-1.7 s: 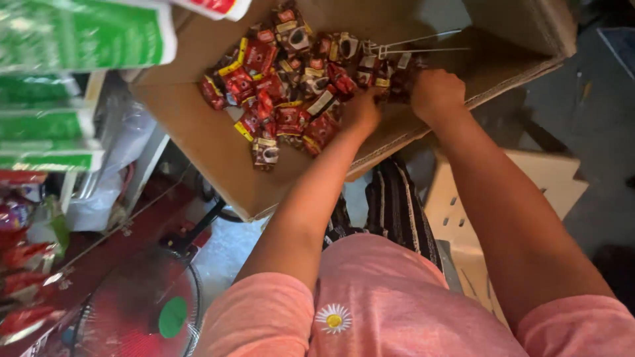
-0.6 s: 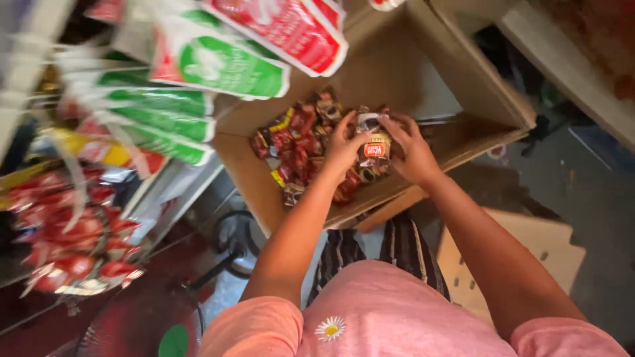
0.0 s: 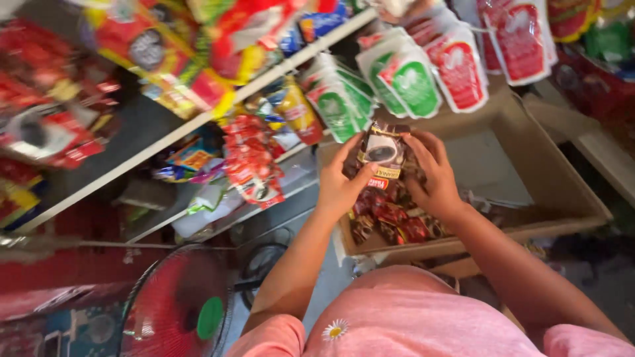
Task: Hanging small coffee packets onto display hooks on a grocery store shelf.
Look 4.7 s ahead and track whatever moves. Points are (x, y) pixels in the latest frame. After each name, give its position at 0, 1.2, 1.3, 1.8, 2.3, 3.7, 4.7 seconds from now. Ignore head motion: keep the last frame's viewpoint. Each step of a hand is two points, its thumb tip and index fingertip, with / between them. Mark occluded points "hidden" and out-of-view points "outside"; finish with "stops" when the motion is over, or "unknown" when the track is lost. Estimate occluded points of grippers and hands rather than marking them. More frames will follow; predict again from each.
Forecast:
brown Great Taste Granules coffee packet: (382, 157) (89, 104) (84, 104) (109, 103) (95, 117) stops
brown Great Taste Granules coffee packet: hidden hidden hidden hidden hidden (469, 217) (457, 178)
left hand: (375, 165)/(360, 132) (39, 146)/outside (36, 146)/outside (62, 134)/(16, 118) (200, 185)/(168, 181) (462, 213)/(452, 202) (454, 170)/(456, 178)
right hand: (413, 177)/(406, 136) (85, 130)/(88, 110) (81, 131)/(80, 108) (111, 133)/(111, 106) (234, 153)/(233, 132) (479, 222)/(479, 226) (482, 185)/(476, 156)

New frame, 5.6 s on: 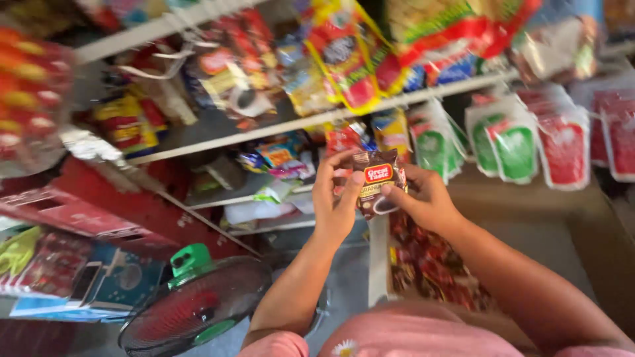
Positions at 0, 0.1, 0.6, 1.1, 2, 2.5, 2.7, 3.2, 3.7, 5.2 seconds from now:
brown Great Taste Granules coffee packet: (379, 184) (356, 173) (254, 70) (256, 71) (265, 79) (266, 69) (269, 88) (289, 174) (303, 185) (308, 184)
wire hook loaded with red coffee packets: (248, 48) (248, 48) (248, 48) (248, 48) (237, 26) (240, 19) (246, 31) (276, 124) (299, 146) (307, 140)
left hand: (361, 173)/(352, 155) (333, 160)/(330, 148) (213, 45)/(203, 34) (223, 45)/(208, 36) (274, 95)/(239, 45) (289, 85)/(246, 30) (311, 113)/(241, 54) (320, 198)/(279, 147) (325, 204)/(291, 157) (291, 158)/(276, 137)
right hand: (386, 190)/(381, 175) (362, 179)/(358, 168) (251, 70)/(275, 59) (250, 73)/(284, 52) (253, 47)/(269, 44) (250, 29)/(261, 26) (254, 58)/(276, 62) (284, 169)/(296, 172) (299, 175)/(307, 178) (304, 178)/(318, 167)

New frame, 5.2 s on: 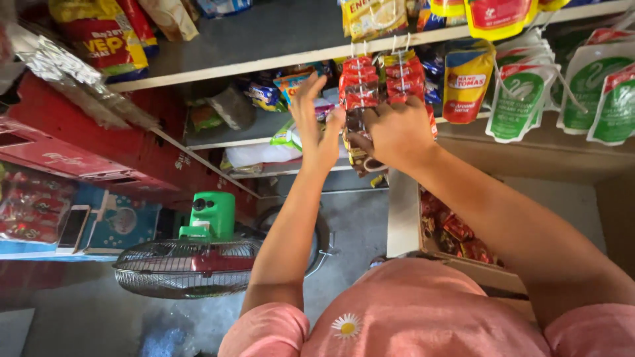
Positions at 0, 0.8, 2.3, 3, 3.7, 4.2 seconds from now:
brown Great Taste Granules coffee packet: hidden hidden hidden (489, 247) (496, 248) (505, 222)
left hand: (341, 110)/(322, 79) outside (563, 182)/(549, 193) (465, 237)/(460, 231) (478, 243)/(487, 237) (507, 233)/(491, 217)
right hand: (353, 138)/(374, 124) outside (545, 163)/(546, 164) (510, 261)/(507, 261) (519, 248)/(515, 239) (536, 233)/(537, 228)

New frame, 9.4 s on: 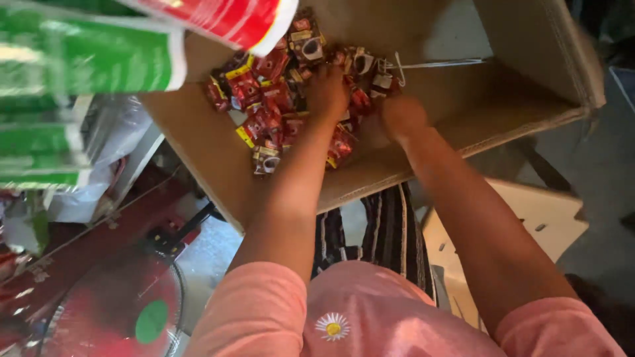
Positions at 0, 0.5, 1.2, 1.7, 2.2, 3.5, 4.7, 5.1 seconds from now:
brown Great Taste Granules coffee packet: (359, 62) (358, 72) (333, 214) hidden hidden hidden hidden hidden
left hand: (340, 84)/(339, 75) (348, 79)/(344, 57) (334, 92)/(313, 56) unknown
right hand: (386, 118)/(389, 118) (384, 117)/(379, 104) (367, 101)/(371, 84) outside unknown

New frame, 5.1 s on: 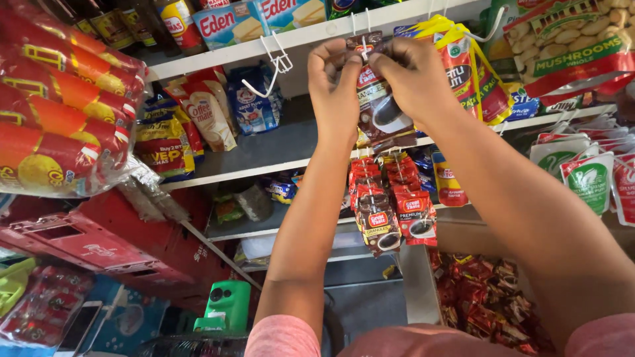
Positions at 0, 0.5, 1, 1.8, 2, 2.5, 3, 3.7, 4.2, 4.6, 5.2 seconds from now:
brown Great Taste Granules coffee packet: (377, 97) (366, 88) (353, 86) hidden hidden hidden hidden hidden (373, 75) (373, 75) hidden
brown Great Taste Granules coffee packet: hidden hidden hidden hidden hidden (485, 291) (481, 282) (538, 271) (545, 239) (460, 179) (371, 88)
left hand: (355, 60)/(342, 45) (354, 73)/(342, 73) (344, 72)/(330, 67) (547, 249)/(545, 246) (520, 279)/(516, 276) (475, 308)/(476, 306) (485, 293)/(474, 269) (540, 282)/(528, 254) (549, 228)/(540, 213) (454, 171)/(448, 157) (347, 52)/(348, 48)
right hand: (373, 59)/(373, 67) (377, 97)/(380, 73) (363, 112)/(366, 71) (547, 245)/(540, 241) (534, 280)/(533, 279) (527, 325)/(519, 320) (516, 320)/(512, 316) (557, 271)/(548, 264) (557, 226)/(550, 214) (473, 169)/(463, 156) (377, 61)/(372, 45)

